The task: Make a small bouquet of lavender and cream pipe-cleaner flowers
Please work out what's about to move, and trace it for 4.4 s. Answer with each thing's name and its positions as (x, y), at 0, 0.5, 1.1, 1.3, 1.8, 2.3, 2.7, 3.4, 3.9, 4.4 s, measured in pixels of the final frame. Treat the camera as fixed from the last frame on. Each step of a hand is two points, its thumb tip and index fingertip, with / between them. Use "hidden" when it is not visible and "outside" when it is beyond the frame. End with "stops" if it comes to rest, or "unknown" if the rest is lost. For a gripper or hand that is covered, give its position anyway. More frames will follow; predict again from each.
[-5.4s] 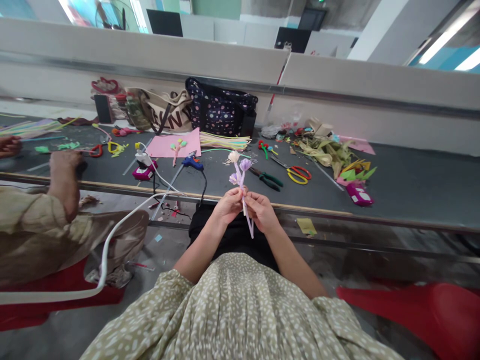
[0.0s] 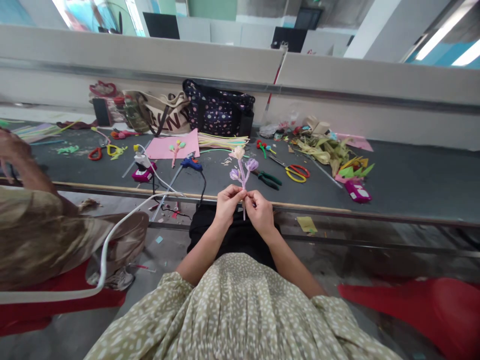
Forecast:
lavender and cream pipe-cleaner bouquet: (243, 181) (242, 182) (244, 186) (245, 184) (251, 181) (259, 190) (258, 188) (255, 185) (246, 186) (244, 181)
left hand: (248, 192)/(244, 194) (246, 192)/(243, 195) (247, 196)/(245, 197) (247, 193)/(247, 194) (247, 198)/(247, 200) (255, 205)/(253, 205) (253, 204)/(253, 204) (251, 203)/(250, 203) (246, 198)/(243, 199) (245, 194)/(243, 194)
right hand: (246, 197)/(244, 199) (246, 197)/(244, 200) (244, 200)/(248, 206) (246, 196)/(249, 201) (249, 195)/(247, 196) (256, 197)/(255, 197) (255, 197)/(254, 197) (254, 191)/(255, 190) (282, 190)/(278, 195) (340, 227)/(341, 227)

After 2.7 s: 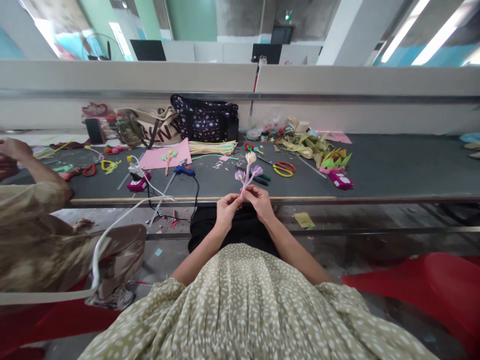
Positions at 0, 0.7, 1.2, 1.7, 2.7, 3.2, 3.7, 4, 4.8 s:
lavender and cream pipe-cleaner bouquet: (246, 182) (243, 181) (236, 183) (233, 178) (240, 178) (236, 178) (231, 180) (230, 180) (234, 186)
left hand: (243, 197)/(243, 198) (241, 197)/(241, 198) (236, 193)/(235, 195) (235, 190)/(234, 191) (240, 193)/(240, 194) (241, 193)/(239, 186) (241, 188)/(238, 188) (239, 187)/(237, 190) (239, 191)/(241, 193)
right hand: (244, 191)/(243, 192) (243, 186)/(244, 185) (269, 183)/(267, 188) (326, 211)/(327, 212) (243, 184)/(242, 184) (242, 190)/(241, 189) (242, 193)/(241, 195) (244, 193)/(242, 196) (242, 197)/(244, 201)

